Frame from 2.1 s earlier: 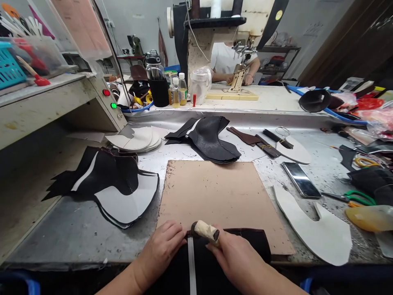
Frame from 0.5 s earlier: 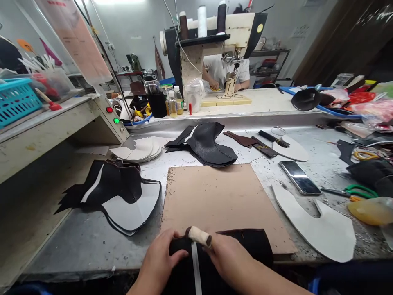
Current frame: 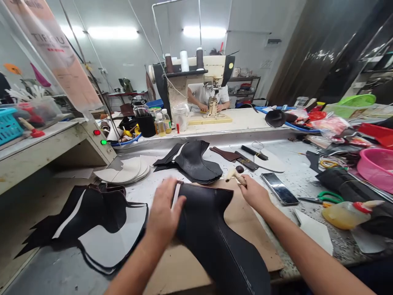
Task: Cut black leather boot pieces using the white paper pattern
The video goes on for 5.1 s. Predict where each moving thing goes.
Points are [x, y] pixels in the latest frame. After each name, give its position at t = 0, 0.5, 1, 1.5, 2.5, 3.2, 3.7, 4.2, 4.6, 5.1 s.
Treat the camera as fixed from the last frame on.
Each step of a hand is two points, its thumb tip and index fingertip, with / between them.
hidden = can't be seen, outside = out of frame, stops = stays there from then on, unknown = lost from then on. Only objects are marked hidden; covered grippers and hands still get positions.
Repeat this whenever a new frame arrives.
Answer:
hammer with tape-wrapped head: [239, 179] [248, 195] stops
black leather boot upper: [212, 234] [201, 214] [191, 195] [192, 193] [193, 188] stops
white U-shaped pattern piece: [314, 232] [314, 232] [314, 232] [294, 223] [295, 225] [299, 228] [319, 231] [217, 214] [199, 229] [199, 231]
left hand: [184, 199]/[180, 183] [202, 237]/[211, 237] [215, 252]/[217, 227] unknown
right hand: [240, 184]/[239, 178] [240, 250]/[228, 234] [263, 225]/[258, 218] [293, 242]/[289, 233] [296, 236]/[288, 237] [316, 237]/[306, 220] [338, 205]/[321, 197] [244, 226]/[218, 212] [200, 236]/[202, 232] [204, 238]/[204, 234]

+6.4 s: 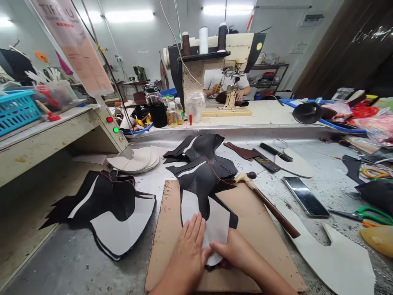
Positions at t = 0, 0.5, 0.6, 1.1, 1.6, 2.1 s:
left hand: [205, 243]/[206, 219] [221, 233]/[224, 221] [232, 241]/[230, 214] [210, 248]/[217, 229] [186, 194]/[183, 184] [204, 249]/[198, 262]
right hand: [213, 246]/[208, 239] [232, 216]/[235, 217] [235, 214]/[236, 213] [215, 212]/[208, 204] [211, 275]/[201, 258] [203, 252]/[202, 261]

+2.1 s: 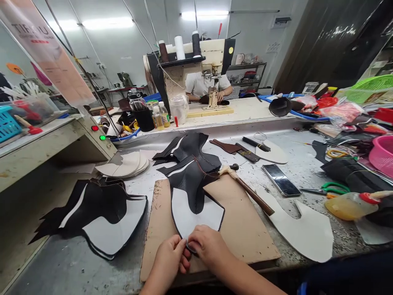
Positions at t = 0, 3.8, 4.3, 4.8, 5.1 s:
white U-shaped pattern piece: [196, 221] [124, 222] stops
black leather boot upper: [192, 146] [191, 196] [187, 192] stops
white U-shaped pattern piece: [302, 229] [294, 215] [295, 214] [318, 201] [234, 213]
left hand: [193, 238]/[188, 250] [241, 249]/[249, 235] [303, 269]/[299, 252] [305, 229]/[302, 212] [228, 202]/[224, 196]
right hand: [192, 241]/[191, 249] [295, 239]/[293, 232] [300, 228]/[296, 231] [324, 218]/[311, 214] [257, 245]/[255, 240]

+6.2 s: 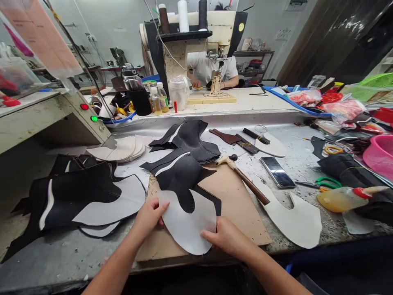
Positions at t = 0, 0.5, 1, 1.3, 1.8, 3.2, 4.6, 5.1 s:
white U-shaped pattern piece: [189, 225] [195, 231] [194, 229] [194, 224] [191, 215] [195, 222] stops
left hand: [172, 201]/[169, 210] [169, 198]/[165, 204] [170, 189]/[165, 188] [188, 224]/[195, 219] [203, 226]/[210, 212] [177, 187]/[175, 178] [190, 245]/[190, 253] [176, 267]/[187, 258]
right hand: [205, 235]/[207, 238] [203, 239]/[203, 237] [203, 238]/[203, 239] [202, 236]/[201, 235] [218, 207]/[221, 211] [195, 248]/[193, 245] [200, 250]/[194, 248] [198, 234]/[195, 240]

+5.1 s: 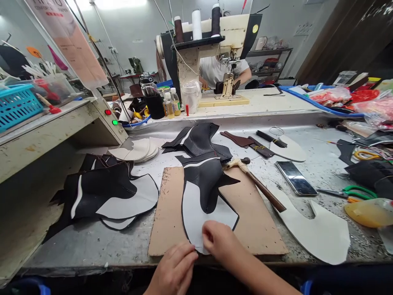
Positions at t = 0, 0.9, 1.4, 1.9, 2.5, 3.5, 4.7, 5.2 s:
hammer with tape-wrapped head: [256, 182] [256, 182] [256, 182] [256, 182] [256, 182] [245, 221] [250, 190] [238, 202]
black leather boot upper: [206, 180] [206, 180] [206, 180] [218, 214] [224, 235] [224, 235] [233, 230] [231, 235]
white U-shaped pattern piece: [206, 223] [206, 223] [213, 235] [225, 254] [269, 260] [263, 263] [273, 256] [269, 261]
left hand: [187, 261]/[197, 254] [192, 246]/[201, 233] unknown
right hand: [208, 233]/[204, 239] [210, 228]/[207, 222] unknown

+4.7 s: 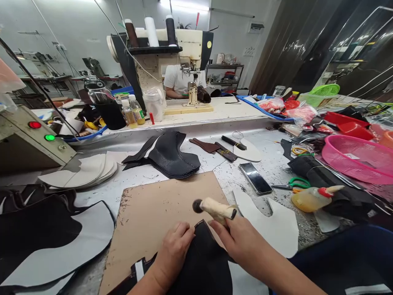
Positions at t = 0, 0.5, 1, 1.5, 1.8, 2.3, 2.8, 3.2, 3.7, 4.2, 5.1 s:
hammer with tape-wrapped head: [216, 210] [207, 225] [203, 226] [207, 224] [207, 225] [196, 239] [185, 246] [184, 256] [157, 284] [147, 280] [169, 273]
black leather boot upper: [203, 264] [201, 272] [198, 277] [198, 278] [197, 279] [185, 285] outside outside outside outside outside
white U-shaped pattern piece: [246, 283] [243, 289] [242, 294] outside outside outside outside outside outside outside outside
left hand: [194, 233]/[197, 233] [193, 234]/[195, 237] [190, 240]/[193, 240] [186, 245]/[190, 242] [186, 244]/[187, 248] [179, 250]/[181, 252] [169, 264]/[172, 265] [157, 281]/[160, 282] outside outside [143, 291]/[155, 283]
right hand: [211, 223]/[205, 219] [208, 232]/[204, 226] [205, 238]/[204, 234] [202, 238]/[198, 233] [201, 239]/[198, 233] [201, 253]/[195, 245] [192, 257]/[186, 247] [187, 267]/[182, 258] [170, 286]/[166, 277] outside/[147, 291] [172, 291]/[167, 289]

